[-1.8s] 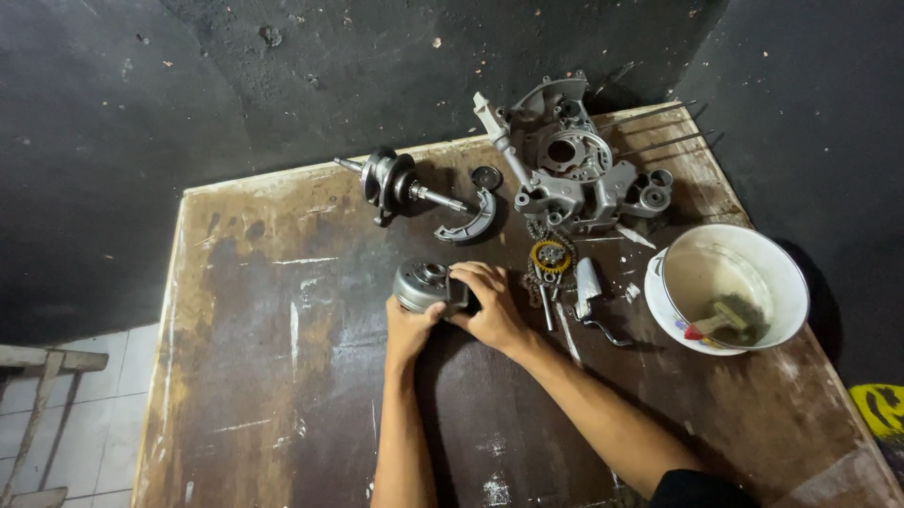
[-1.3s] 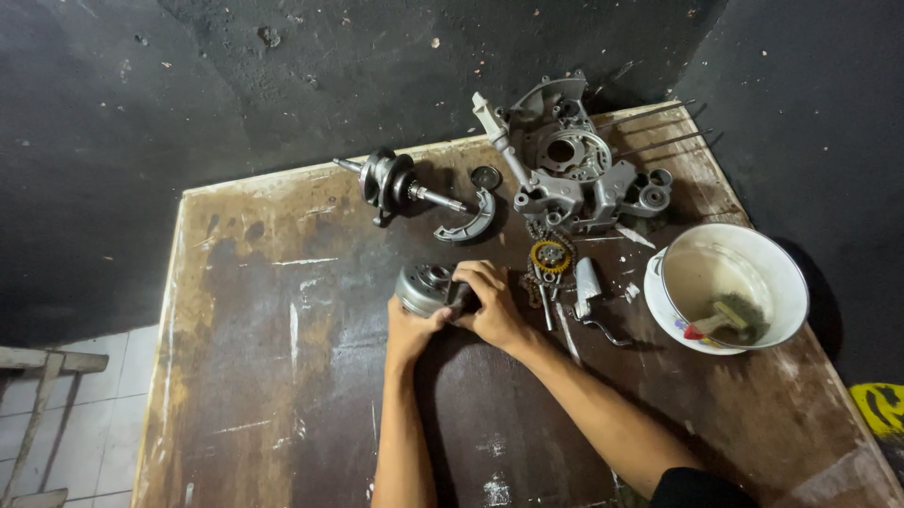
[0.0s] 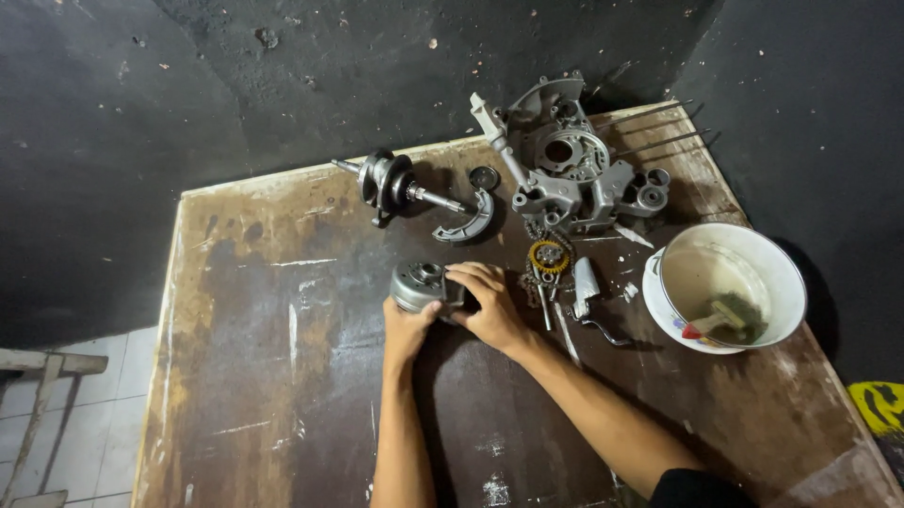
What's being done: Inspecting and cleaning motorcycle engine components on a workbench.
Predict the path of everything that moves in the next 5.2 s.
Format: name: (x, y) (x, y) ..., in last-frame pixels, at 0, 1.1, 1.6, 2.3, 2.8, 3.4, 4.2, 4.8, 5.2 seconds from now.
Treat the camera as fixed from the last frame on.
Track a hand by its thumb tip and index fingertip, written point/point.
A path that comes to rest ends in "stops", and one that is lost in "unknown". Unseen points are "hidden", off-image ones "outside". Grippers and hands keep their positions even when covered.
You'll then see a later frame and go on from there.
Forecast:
left hand: (439, 303)/(430, 285) (457, 306)/(416, 270) (460, 305)/(416, 268) (453, 300)/(418, 270) (452, 303)/(432, 279) stops

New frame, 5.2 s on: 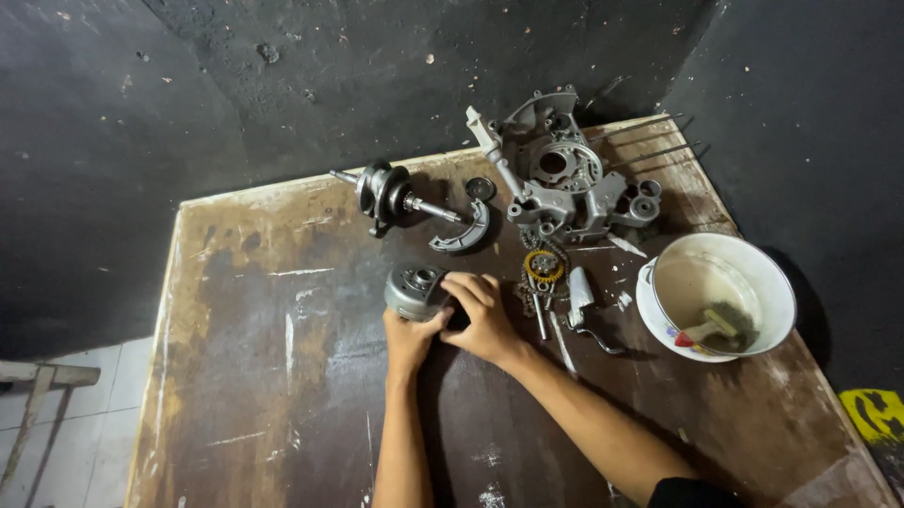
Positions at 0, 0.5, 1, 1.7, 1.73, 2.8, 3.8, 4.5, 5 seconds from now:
small dark sanding pad: (439, 294) (444, 306) (448, 290) (442, 307) (442, 308) (452, 290) (446, 303) (452, 301) (462, 300)

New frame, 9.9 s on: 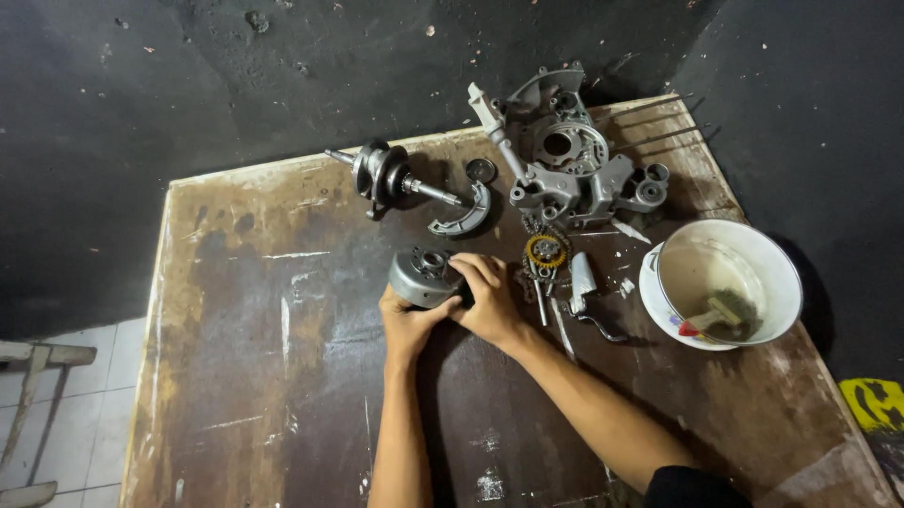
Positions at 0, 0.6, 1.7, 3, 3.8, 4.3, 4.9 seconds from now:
small dark sanding pad: (462, 286) (464, 288) (460, 288) (463, 287) (456, 277) (445, 267) (446, 270)

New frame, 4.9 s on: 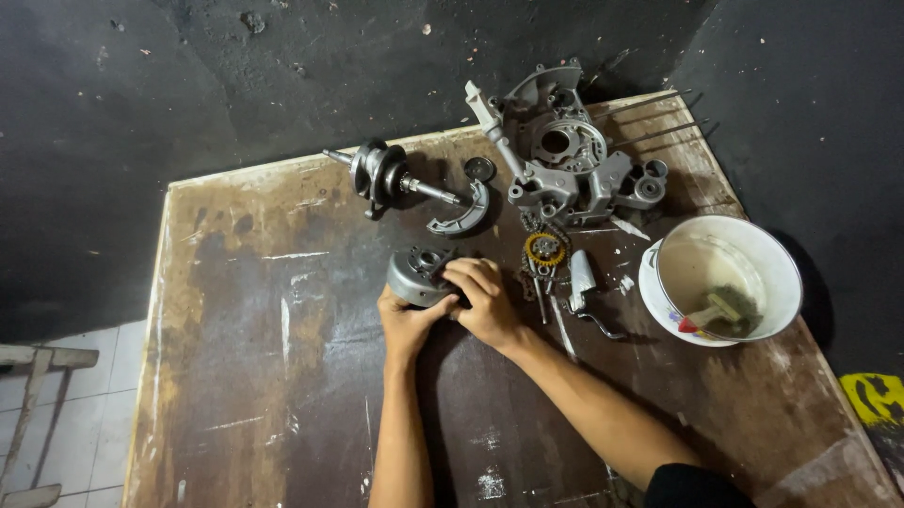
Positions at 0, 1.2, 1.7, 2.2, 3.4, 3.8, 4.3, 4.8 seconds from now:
small dark sanding pad: (445, 270) (447, 271) (462, 283) (462, 285) (461, 282) (462, 284) (450, 272) (445, 274)

